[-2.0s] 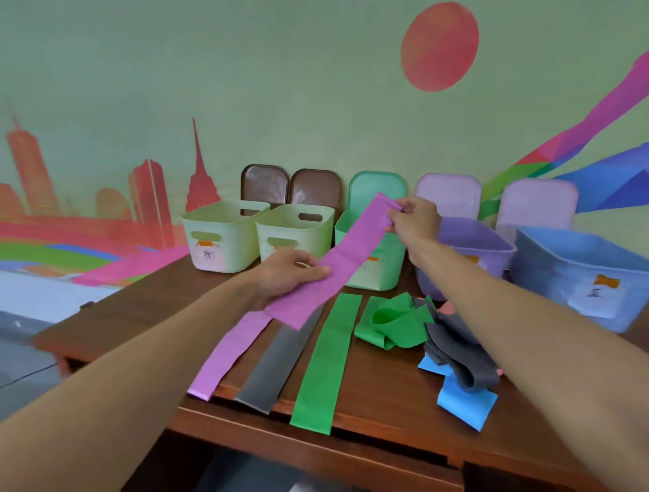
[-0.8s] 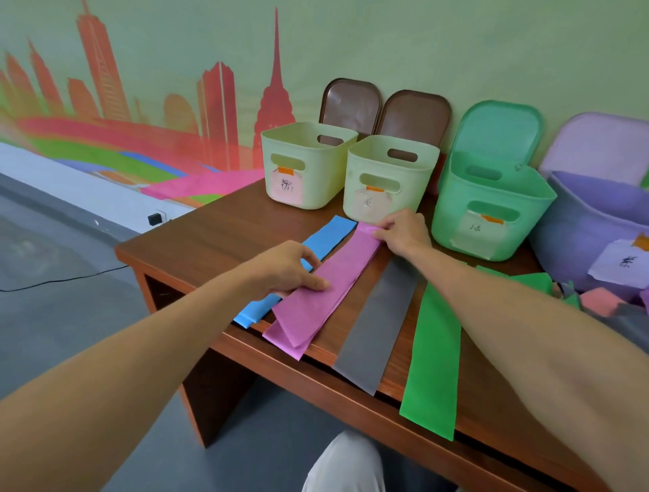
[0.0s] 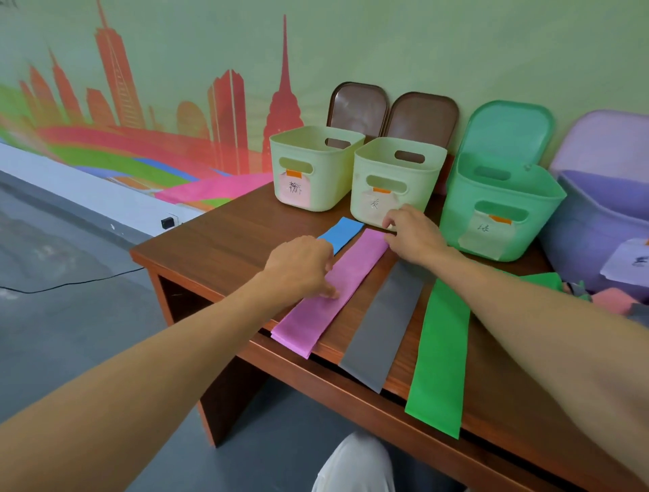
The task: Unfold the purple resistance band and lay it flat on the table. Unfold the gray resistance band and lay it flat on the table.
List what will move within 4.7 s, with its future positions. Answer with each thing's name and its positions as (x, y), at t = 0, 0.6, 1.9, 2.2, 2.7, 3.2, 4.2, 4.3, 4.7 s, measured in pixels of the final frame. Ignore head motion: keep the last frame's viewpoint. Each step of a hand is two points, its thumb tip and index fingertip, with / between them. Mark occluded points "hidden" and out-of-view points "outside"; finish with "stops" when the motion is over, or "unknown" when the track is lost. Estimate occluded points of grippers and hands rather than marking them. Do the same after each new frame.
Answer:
purple resistance band: (337, 288) (338, 266) stops
left hand: (340, 291)/(330, 266) (509, 299)/(514, 293) outside outside outside outside outside outside outside
right hand: (388, 233)/(385, 225) (548, 254)/(537, 253) outside outside outside outside outside outside outside

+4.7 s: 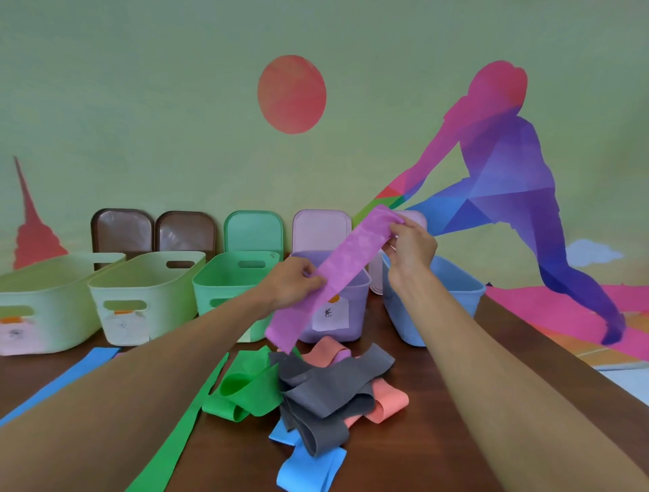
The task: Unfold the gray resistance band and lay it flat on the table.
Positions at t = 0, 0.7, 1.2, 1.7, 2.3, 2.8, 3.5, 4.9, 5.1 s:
purple resistance band: (333, 276) (125, 330) outside outside outside outside outside (16, 451) (16, 451)
left hand: (324, 274)/(316, 281) (172, 306)/(172, 313) (78, 311)/(84, 320) (23, 316)/(34, 322) outside (15, 448)/(10, 435) (21, 454)/(7, 447) (245, 371)/(246, 374) (247, 372)/(250, 373)
right hand: (389, 232)/(389, 216) (255, 262)/(259, 256) (150, 316)/(162, 339) (80, 325)/(79, 333) (122, 351)/(133, 343) (119, 357)/(129, 353) (120, 359)/(132, 356) (274, 350)/(290, 350) (278, 381)/(291, 380)

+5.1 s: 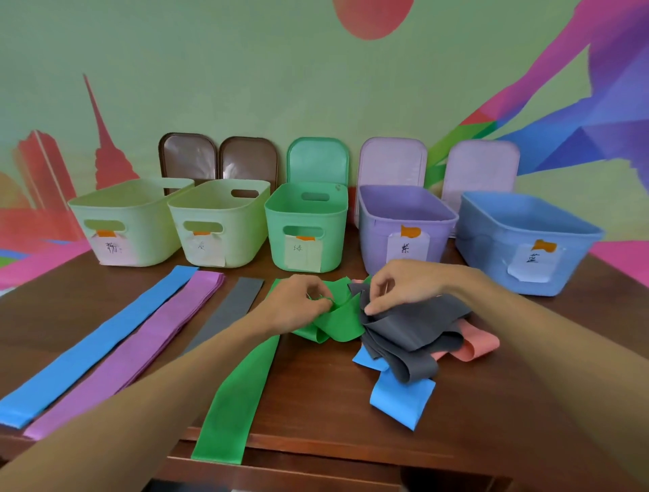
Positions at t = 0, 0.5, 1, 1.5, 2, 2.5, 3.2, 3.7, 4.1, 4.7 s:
gray resistance band: (416, 321) (409, 270) (424, 257) (437, 207) (398, 169) (301, 181) (190, 311) (208, 338) (210, 343) (205, 354)
left hand: (331, 298)/(333, 299) (353, 237)/(353, 230) (396, 201)/(392, 213) (408, 127)/(400, 144) (395, 194)/(400, 191) (299, 184)/(304, 195) (184, 319)/(191, 321) (200, 348)/(197, 330) (202, 355)/(201, 331) (201, 361)/(202, 327)
right hand: (364, 310)/(375, 310) (385, 234)/(380, 235) (416, 199)/(408, 206) (418, 128)/(419, 129) (423, 24)/(418, 27) (379, 67)/(371, 67) (258, 224)/(262, 208) (248, 269)/(252, 264) (250, 276)/(252, 276) (257, 270)/(260, 271)

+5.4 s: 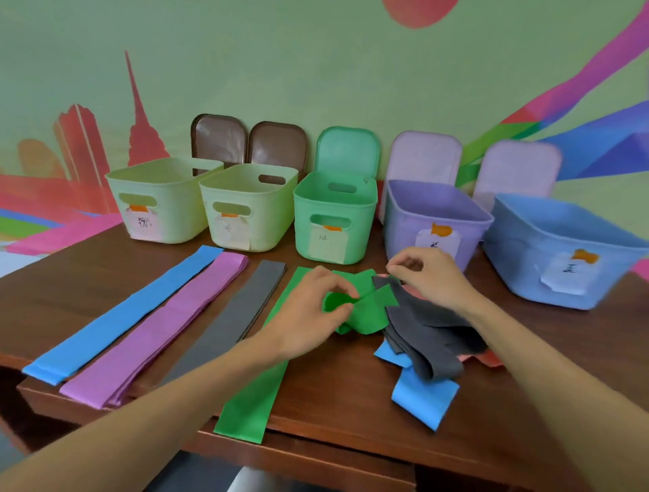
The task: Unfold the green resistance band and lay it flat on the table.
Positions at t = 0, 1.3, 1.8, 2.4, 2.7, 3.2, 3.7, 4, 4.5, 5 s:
green resistance band: (363, 304) (392, 277) (434, 273) (440, 266) (432, 250) (386, 254) (299, 312) (284, 340) stops
left hand: (350, 304)/(359, 293) (392, 289)/(382, 268) (457, 267)/(444, 260) (468, 248)/(471, 245) (466, 226)/(470, 222) (384, 263)/(379, 270) (293, 326)/(297, 327) (280, 351)/(280, 346) (283, 342)/(273, 333) (284, 350)/(264, 322)
right hand: (389, 268)/(387, 272) (438, 260)/(450, 252) (503, 247)/(502, 239) (509, 253)/(514, 246) (501, 255)/(502, 251) (464, 236)/(463, 234) (344, 243)/(352, 234) (313, 267)/(314, 261) stops

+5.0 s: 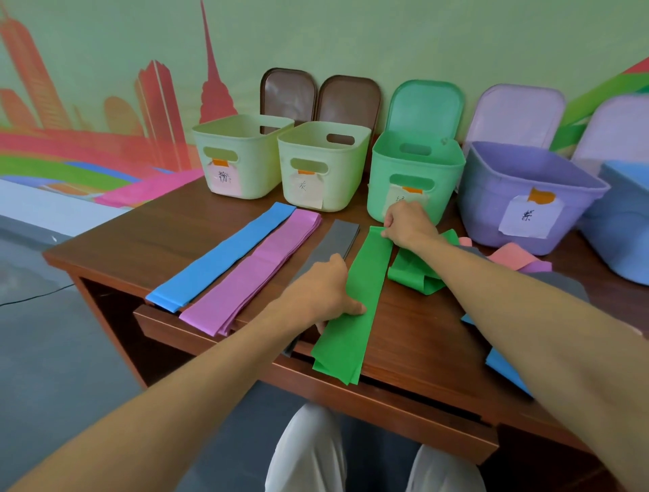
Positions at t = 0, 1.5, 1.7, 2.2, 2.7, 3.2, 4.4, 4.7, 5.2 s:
green resistance band: (420, 266) (496, 222) (523, 228) (500, 205) (506, 163) (536, 152) (368, 276) (365, 286) (357, 298)
left hand: (368, 306)/(347, 278) (470, 218)/(463, 222) (493, 202)/(511, 199) (483, 151)/(533, 120) (499, 192)/(487, 196) (510, 155)/(526, 162) (372, 291)/(370, 296) (364, 303)/(366, 304) (355, 313)/(354, 308)
right hand: (384, 233)/(388, 229) (526, 245)/(527, 232) (534, 240)/(527, 237) (519, 162)/(512, 163) (516, 91)/(515, 88) (626, 20)/(629, 11) (409, 207)/(411, 202) (395, 220)/(395, 220) (390, 230)/(392, 232)

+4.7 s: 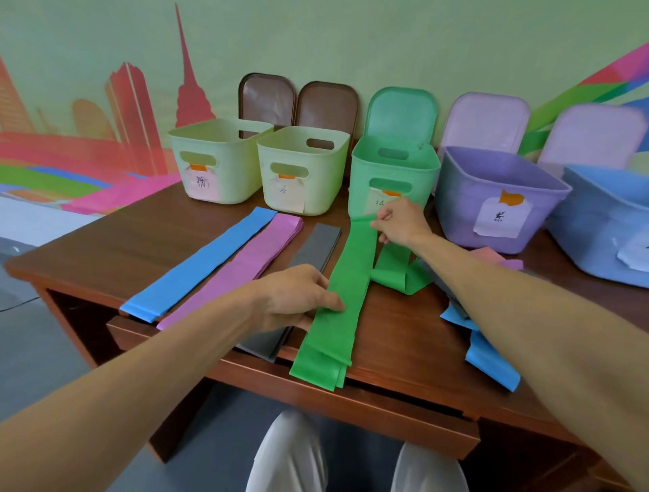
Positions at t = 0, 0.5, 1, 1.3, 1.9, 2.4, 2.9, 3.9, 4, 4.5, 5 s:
green resistance band: (348, 289) (340, 301) (340, 301) (327, 324) (327, 324) (327, 324) (327, 324) (327, 324) (327, 324) hidden hidden
green resistance band: (401, 271) (401, 271) (401, 271) (401, 271) (405, 270) (435, 232) (483, 196) (374, 234) (364, 250) (347, 293) (343, 302)
left hand: (347, 306)/(349, 307) (339, 316)/(337, 311) (340, 325)/(328, 289) (370, 288)/(358, 278) (388, 245)/(391, 246) (422, 201)/(410, 172) (452, 229)/(453, 228) (364, 244)/(364, 255) (357, 260)/(356, 263) (334, 328)/(334, 307) (338, 330)/(332, 308)
right hand: (375, 223)/(375, 224) (371, 233)/(373, 235) (374, 232)/(382, 223) (400, 232)/(408, 236) (405, 246)/(405, 245) (445, 169)/(439, 166) (546, 100)/(535, 97) (457, 147)/(456, 139) (445, 161)/(443, 151) (379, 212)/(379, 212) (369, 230)/(367, 232)

